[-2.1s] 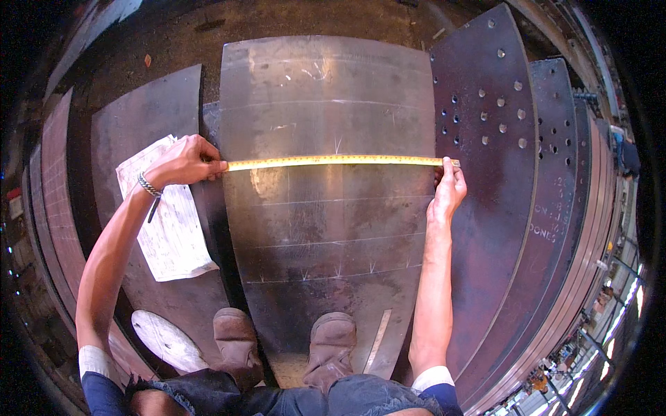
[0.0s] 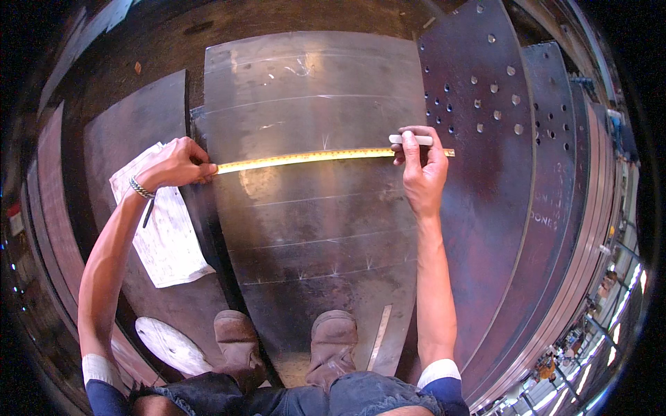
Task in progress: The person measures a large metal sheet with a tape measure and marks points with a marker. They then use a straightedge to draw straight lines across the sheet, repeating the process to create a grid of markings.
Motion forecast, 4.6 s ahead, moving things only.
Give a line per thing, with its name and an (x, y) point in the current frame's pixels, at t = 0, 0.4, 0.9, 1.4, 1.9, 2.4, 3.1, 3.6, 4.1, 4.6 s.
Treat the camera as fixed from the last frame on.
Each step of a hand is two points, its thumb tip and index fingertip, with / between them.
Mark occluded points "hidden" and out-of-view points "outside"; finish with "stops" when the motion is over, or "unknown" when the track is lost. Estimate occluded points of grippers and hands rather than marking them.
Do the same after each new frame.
white chalk marker: (410, 139) (408, 138) (407, 139) (402, 138) (373, 128) (370, 129) (372, 129) (370, 128) (398, 103) (344, 118)
right hand: (405, 131)/(402, 133) (404, 130)/(399, 133) (403, 130)/(399, 133) (397, 130)/(394, 134) (367, 125)/(370, 131) (365, 126)/(369, 129) (368, 124)/(371, 131) (365, 126)/(369, 131) (391, 96)/(395, 100) (339, 111)/(339, 118)

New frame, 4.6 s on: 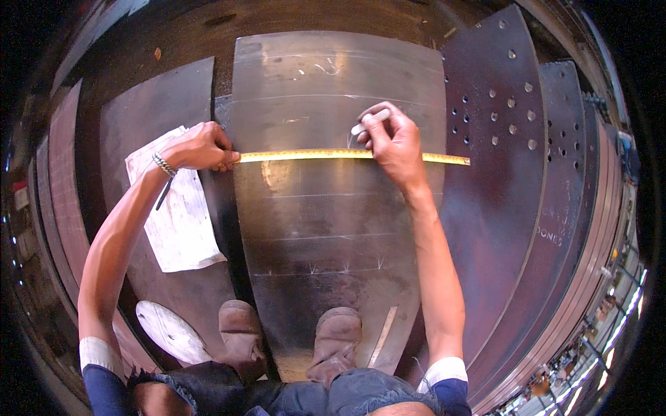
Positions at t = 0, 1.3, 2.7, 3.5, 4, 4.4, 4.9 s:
yellow tape measure: (328, 154) (303, 155) (306, 153) (339, 153) (349, 154) stops
white chalk marker: (369, 123) (316, 136) (316, 117) (455, 139) (447, 133) (437, 137) (432, 139)
right hand: (366, 116)/(364, 122) (309, 135)/(315, 136) (314, 111)/(322, 112) (454, 131)/(449, 130) (443, 128)/(442, 136) (431, 135)/(432, 142) (429, 137)/(428, 144)

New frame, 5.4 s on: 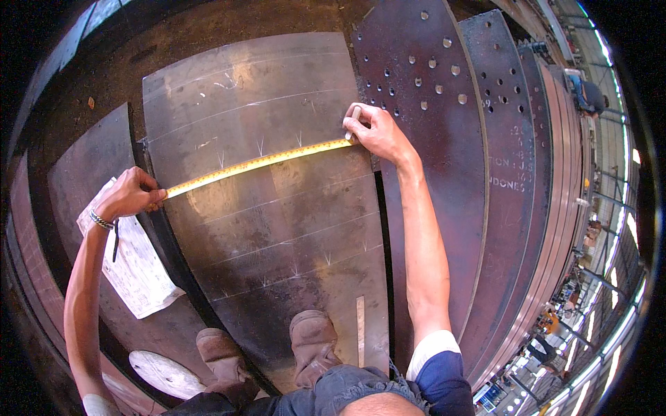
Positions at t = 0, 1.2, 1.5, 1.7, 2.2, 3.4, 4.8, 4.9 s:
yellow tape measure: (271, 159) (268, 159) (268, 159) (269, 159) (269, 160) (262, 162) (253, 166) (252, 166)
white chalk marker: (353, 122) (354, 122) (353, 124) (353, 123) (366, 105) (192, 163) stops
left hand: (162, 193)/(157, 201) (165, 192)/(154, 203) (164, 192)/(156, 202) (163, 192)/(156, 202) (164, 193)/(156, 203) (176, 191)/(169, 196) (175, 190)/(169, 198) (170, 191)/(170, 200)
right hand: (346, 120)/(349, 127) (348, 122)/(349, 127) (346, 124)/(347, 128) (349, 114)/(352, 116) (359, 98)/(361, 103) (184, 164)/(192, 167) stops

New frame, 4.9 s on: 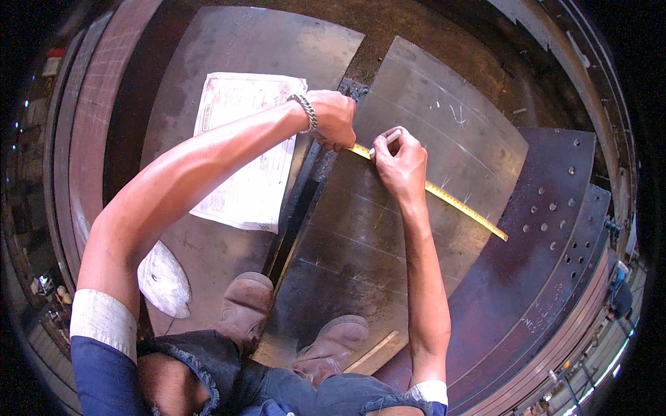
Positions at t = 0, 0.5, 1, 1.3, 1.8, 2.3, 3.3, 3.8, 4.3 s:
yellow tape measure: (430, 188) (411, 177) (427, 185) (431, 186) (319, 77) (209, 85) (177, 176) (177, 181) (170, 183)
white chalk marker: (385, 142) (447, 148) (494, 227) (506, 257) hidden hidden hidden hidden hidden
L-shaped steel square: (373, 352) (373, 352) (373, 352) (373, 352) (373, 352) (376, 353) (423, 350) (452, 333) (495, 289)
left hand: (341, 140)/(332, 146) (344, 144)/(327, 140) (341, 140)/(325, 136) (342, 138)/(326, 135) (285, 63)/(291, 80) (193, 71)/(200, 87) (194, 133)/(184, 130) (204, 147)/(198, 138) (206, 134)/(199, 126)
right hand: (379, 139)/(383, 145) (441, 137)/(441, 140) (497, 220)/(493, 217) (511, 251)/(507, 247) (493, 322)/(488, 313) (370, 352)/(378, 353) (401, 350)/(416, 345) (444, 330)/(461, 320) (490, 277)/(504, 265)

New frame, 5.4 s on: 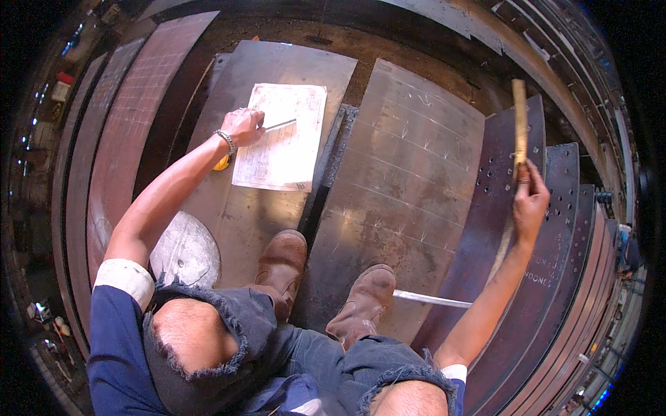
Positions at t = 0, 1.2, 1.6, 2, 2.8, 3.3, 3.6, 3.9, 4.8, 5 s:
L-shaped steel square: (519, 179) (447, 186) (442, 175) (435, 180) (454, 201) (456, 196) (454, 190) (452, 185) (445, 197) (439, 196)
left hand: (263, 129)/(256, 125) (442, 107)/(437, 95) (423, 122)/(414, 114) (434, 129)/(423, 125) (458, 155)/(452, 137) (457, 146)/(451, 129) (449, 142)/(460, 102) (458, 140)/(453, 100) (448, 133)/(457, 94) (443, 129)/(453, 92)
right hand: (522, 168)/(523, 159) (426, 244)/(432, 251) (413, 247)/(422, 250) (415, 253)/(423, 258) (412, 271)/(420, 277) (413, 272)/(420, 278) (407, 278)/(418, 275) stops

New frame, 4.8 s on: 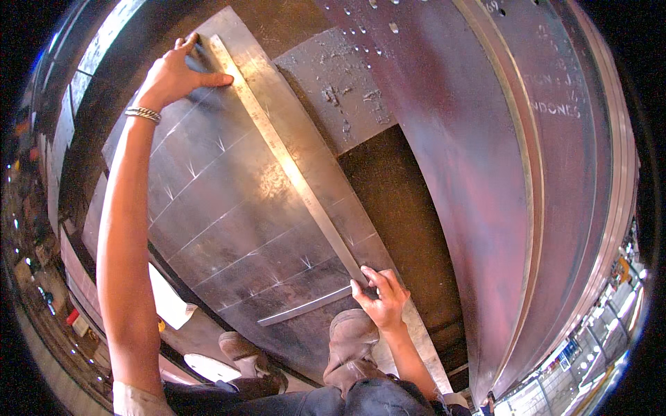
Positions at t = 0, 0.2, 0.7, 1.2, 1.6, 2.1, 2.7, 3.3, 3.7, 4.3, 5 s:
L-shaped steel square: (292, 173) (288, 175) (292, 172) (298, 177) (298, 178) (301, 158) (293, 158) (293, 161) (291, 162) (295, 170) (294, 168)
left hand: (225, 84)/(191, 33) (219, 86)/(186, 37) (226, 90)/(190, 39) (218, 81)/(188, 39) (218, 82)/(187, 39) (236, 65)/(193, 51) (258, 91)/(225, 90) (255, 91)/(228, 93) (252, 93)/(227, 94) (251, 86)/(228, 94) (247, 90)/(222, 93)

